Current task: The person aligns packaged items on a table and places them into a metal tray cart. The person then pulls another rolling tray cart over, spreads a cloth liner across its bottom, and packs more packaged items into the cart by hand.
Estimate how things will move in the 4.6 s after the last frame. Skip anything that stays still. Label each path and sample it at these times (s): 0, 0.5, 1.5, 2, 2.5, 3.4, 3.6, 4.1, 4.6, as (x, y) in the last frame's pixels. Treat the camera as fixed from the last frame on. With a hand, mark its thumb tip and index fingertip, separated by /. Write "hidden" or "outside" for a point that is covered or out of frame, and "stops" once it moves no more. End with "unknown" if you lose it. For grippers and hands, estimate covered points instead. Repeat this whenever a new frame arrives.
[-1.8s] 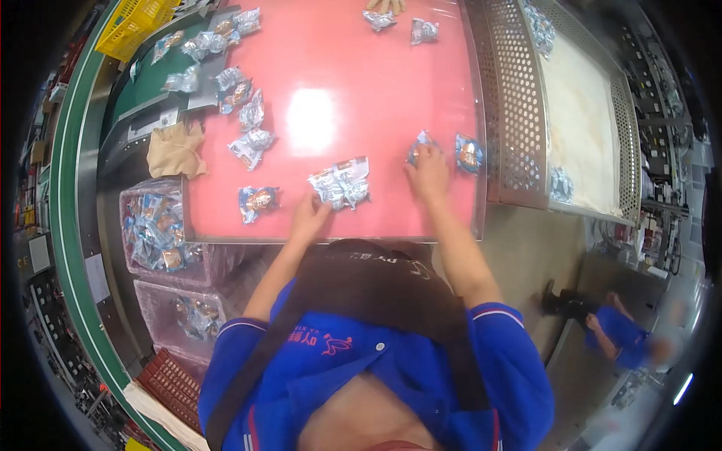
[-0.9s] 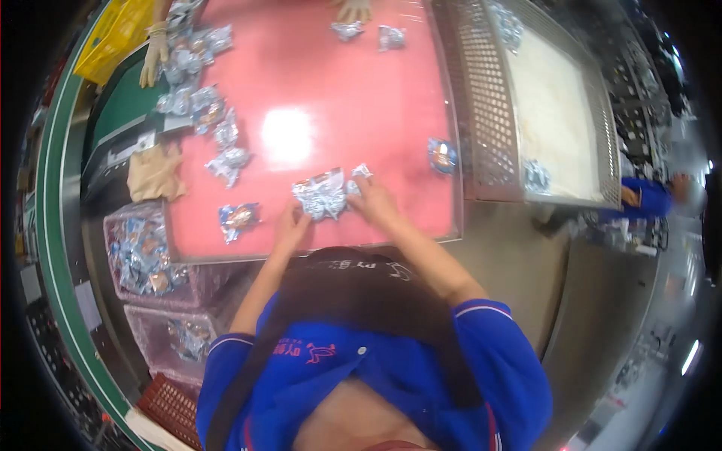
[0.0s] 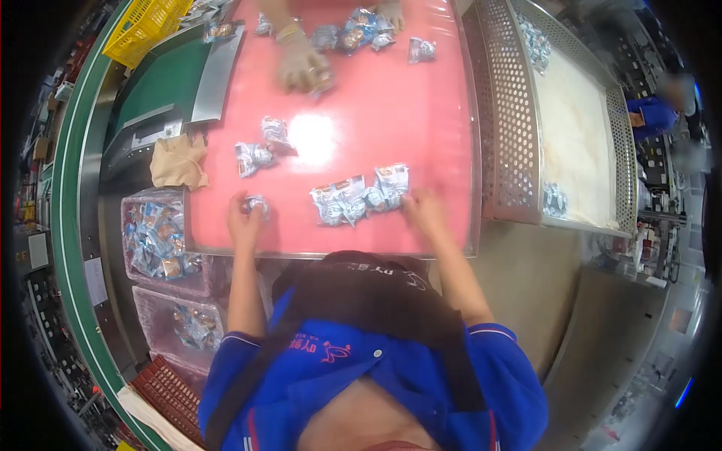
row of silver-blue snack packets: (359, 195) (350, 192) (355, 197) (353, 194) (366, 198) (585, 156) (566, 165) (552, 173) (551, 175)
silver-blue snack packet: (256, 207) (351, 195) hidden hidden hidden hidden hidden hidden hidden
silver-blue snack packet: (254, 158) (254, 158) (305, 200) (303, 199) hidden hidden hidden hidden hidden
left hand: (258, 206)/(245, 189) (349, 219)/(343, 196) (301, 221)/(301, 199) (349, 224)/(346, 197) (345, 225)/(349, 202) (576, 167)/(585, 153) (555, 170)/(555, 155) (532, 180)/(531, 164) (534, 178)/(534, 168)
right hand: (405, 197)/(412, 191) (354, 208)/(361, 177) (391, 207)/(391, 178) (378, 215)/(376, 183) (381, 222)/(381, 190) (577, 183)/(590, 160) (561, 183)/(563, 158) (550, 187)/(547, 165) (550, 189)/(547, 164)

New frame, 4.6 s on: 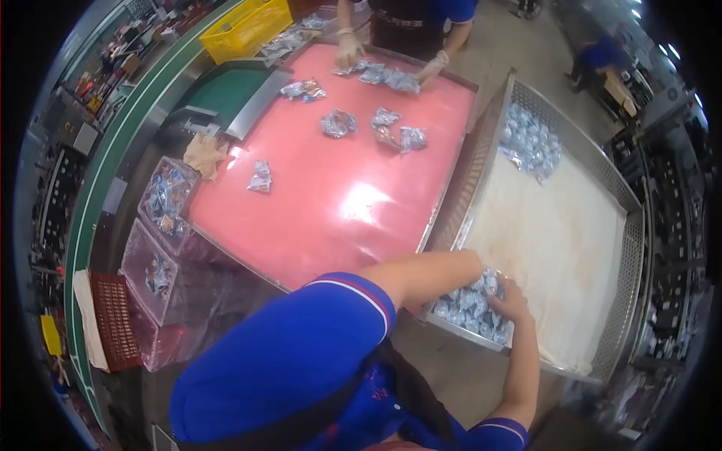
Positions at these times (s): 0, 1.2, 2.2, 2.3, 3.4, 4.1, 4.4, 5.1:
row of silver-blue snack packets: hidden hidden hidden hidden (298, 153) (311, 161) (311, 155) (315, 155)
silver-blue snack packet: (261, 177) (267, 160) (284, 160) (284, 161) (285, 157) stops
silver-blue snack packet: (337, 124) (342, 120) (292, 160) (292, 160) hidden hidden hidden hidden
silver-blue snack packet: hidden hidden (336, 118) (323, 136) (306, 157) hidden hidden hidden
silver-blue snack packet: (414, 139) (414, 139) (414, 139) (414, 139) (414, 139) (345, 160) stops
silver-blue snack packet: (386, 118) (386, 118) (386, 118) (386, 118) (386, 118) (386, 118) (386, 118) (362, 158)
left hand: (463, 281)/(474, 274) (252, 169)/(253, 156) (276, 165)/(275, 153) (277, 166)/(275, 153) (297, 171)/(300, 153) stops
right hand: (487, 301)/(498, 275) (328, 129)/(334, 117) (336, 129)/(346, 119) (321, 144)/(333, 136) (324, 141)/(324, 141) (348, 156)/(360, 164) (355, 143)/(366, 150) (353, 172)/(355, 153)

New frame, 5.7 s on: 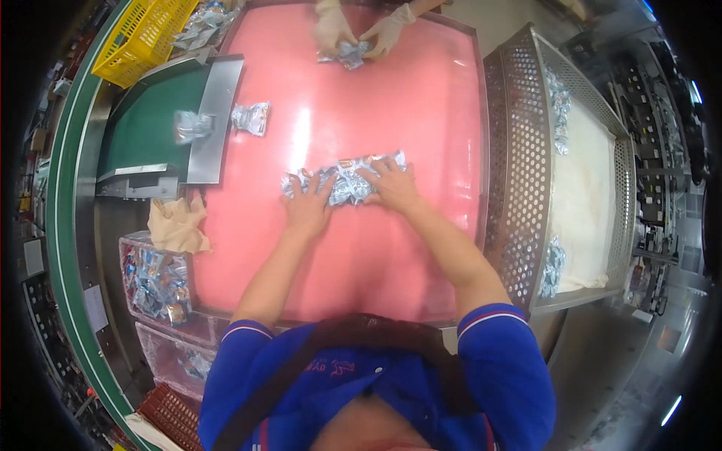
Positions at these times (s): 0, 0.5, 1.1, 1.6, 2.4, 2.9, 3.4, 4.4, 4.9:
row of silver-blue snack packets: (345, 180) (381, 298) (566, 266) (555, 231) (552, 235) (550, 238) hidden hidden hidden
left hand: (330, 207)/(331, 177) (349, 317)/(364, 294) (547, 275)/(574, 265) (549, 239)/(555, 220) (530, 237)/(530, 229) (568, 244)/(579, 228) (280, 309)/(266, 302) (284, 318)/(278, 310) (291, 314)/(280, 305)
right hand: (366, 203)/(360, 173) (391, 320)/(392, 289) (553, 284)/(579, 260) (555, 248)/(559, 226) (546, 248)/(547, 225) (559, 244)/(567, 223) (529, 208)/(538, 190) (535, 212)/(537, 202) (538, 213)/(538, 204)

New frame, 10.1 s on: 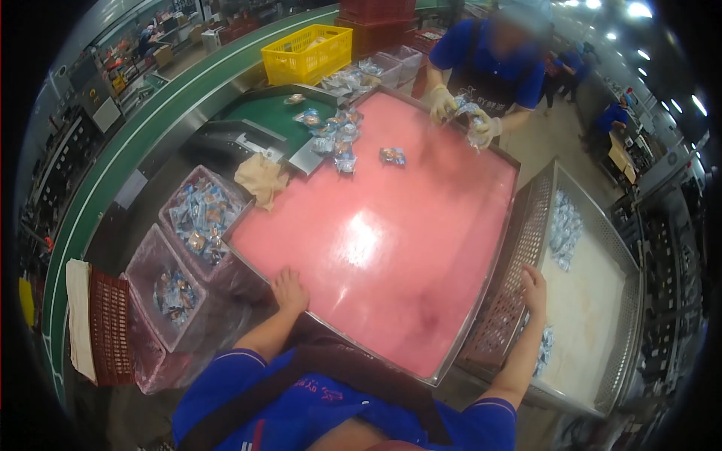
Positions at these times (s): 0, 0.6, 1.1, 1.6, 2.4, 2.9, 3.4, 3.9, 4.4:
silver-blue snack packet: hidden hidden hidden hidden (362, 214) (362, 214) (408, 284) (412, 297) (403, 294)
silver-blue snack packet: hidden hidden hidden hidden (358, 187) (356, 209) stops
left hand: (302, 285)/(296, 273) (301, 284)/(295, 272) (304, 286)/(296, 269) (329, 162)/(329, 139) (364, 192)/(366, 179) (340, 223)/(348, 210) (332, 296)/(333, 281) (345, 302)/(344, 285) (337, 303)/(340, 286)
right hand: (522, 274)/(522, 268) (524, 272)/(523, 266) (524, 273)/(524, 266) (523, 273)/(523, 269) (524, 273)/(525, 271) (395, 288)/(396, 273) (415, 296)/(416, 281) (356, 299)/(370, 294) (391, 304)/(402, 292)

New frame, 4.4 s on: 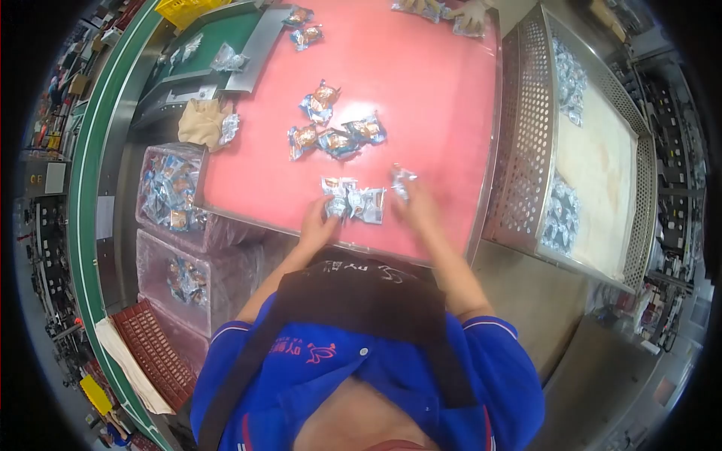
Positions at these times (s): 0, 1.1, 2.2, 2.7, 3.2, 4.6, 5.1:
row of silver-blue snack packets: (352, 201) (363, 196) (365, 195) (366, 206) (374, 207) (591, 164) (559, 166)
silver-blue snack packet: (302, 141) (301, 131) (312, 198) hidden hidden hidden hidden
left hand: (333, 216)/(329, 196) (320, 138)/(303, 122) (307, 212)/(304, 193) (357, 226)/(356, 201) (354, 233)/(356, 201) (587, 168)/(602, 154) (555, 174)/(553, 154)
right hand: (392, 198)/(401, 180) (408, 204)/(411, 198) (423, 206)/(428, 190) (382, 228)/(380, 201) (384, 231)/(382, 202) (587, 188)/(602, 168) (565, 177)/(566, 165)

